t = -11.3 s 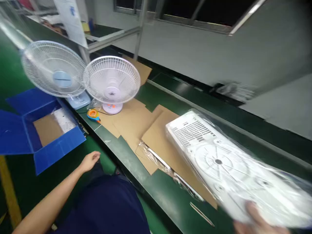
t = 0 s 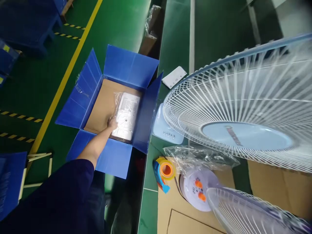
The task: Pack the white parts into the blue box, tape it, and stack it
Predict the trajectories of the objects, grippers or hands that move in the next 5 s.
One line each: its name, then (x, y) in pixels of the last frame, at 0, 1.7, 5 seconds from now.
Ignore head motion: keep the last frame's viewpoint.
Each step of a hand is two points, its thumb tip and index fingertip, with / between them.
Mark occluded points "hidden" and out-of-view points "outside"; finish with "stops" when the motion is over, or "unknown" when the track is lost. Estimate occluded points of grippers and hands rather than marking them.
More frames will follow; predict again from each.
white part in plastic bag: hidden outside (99, 107)
left hand: (117, 124)/(116, 117) outside/(103, 215) (109, 129)/(112, 121)

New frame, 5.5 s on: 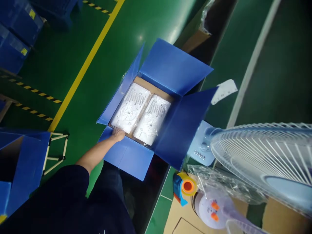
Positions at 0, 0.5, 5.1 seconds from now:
brown cardboard sheet: outside outside (159, 117)
left hand: (125, 133)/(123, 134) (123, 150)/(124, 145) (130, 135)/(131, 131)

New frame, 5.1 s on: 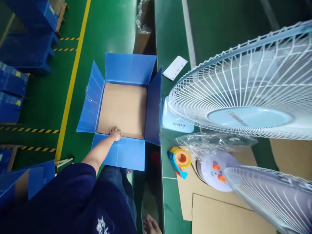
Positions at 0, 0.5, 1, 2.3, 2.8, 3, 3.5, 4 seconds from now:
brown cardboard sheet: (123, 110) (122, 82) stops
left hand: (121, 136)/(122, 133) (120, 167)/(127, 154) (117, 160)/(124, 151) unknown

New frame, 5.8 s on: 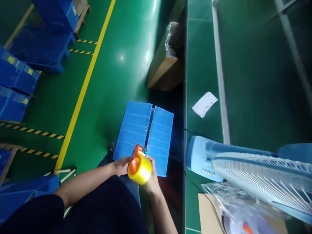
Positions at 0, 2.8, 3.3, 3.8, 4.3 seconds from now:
blue and orange tape dispenser: (139, 166) (153, 124) (153, 122) (153, 122) (151, 126)
left hand: (135, 157)/(144, 163) (159, 125)/(155, 118) (159, 124)/(155, 116) (159, 123)/(154, 116) (158, 129)/(153, 122)

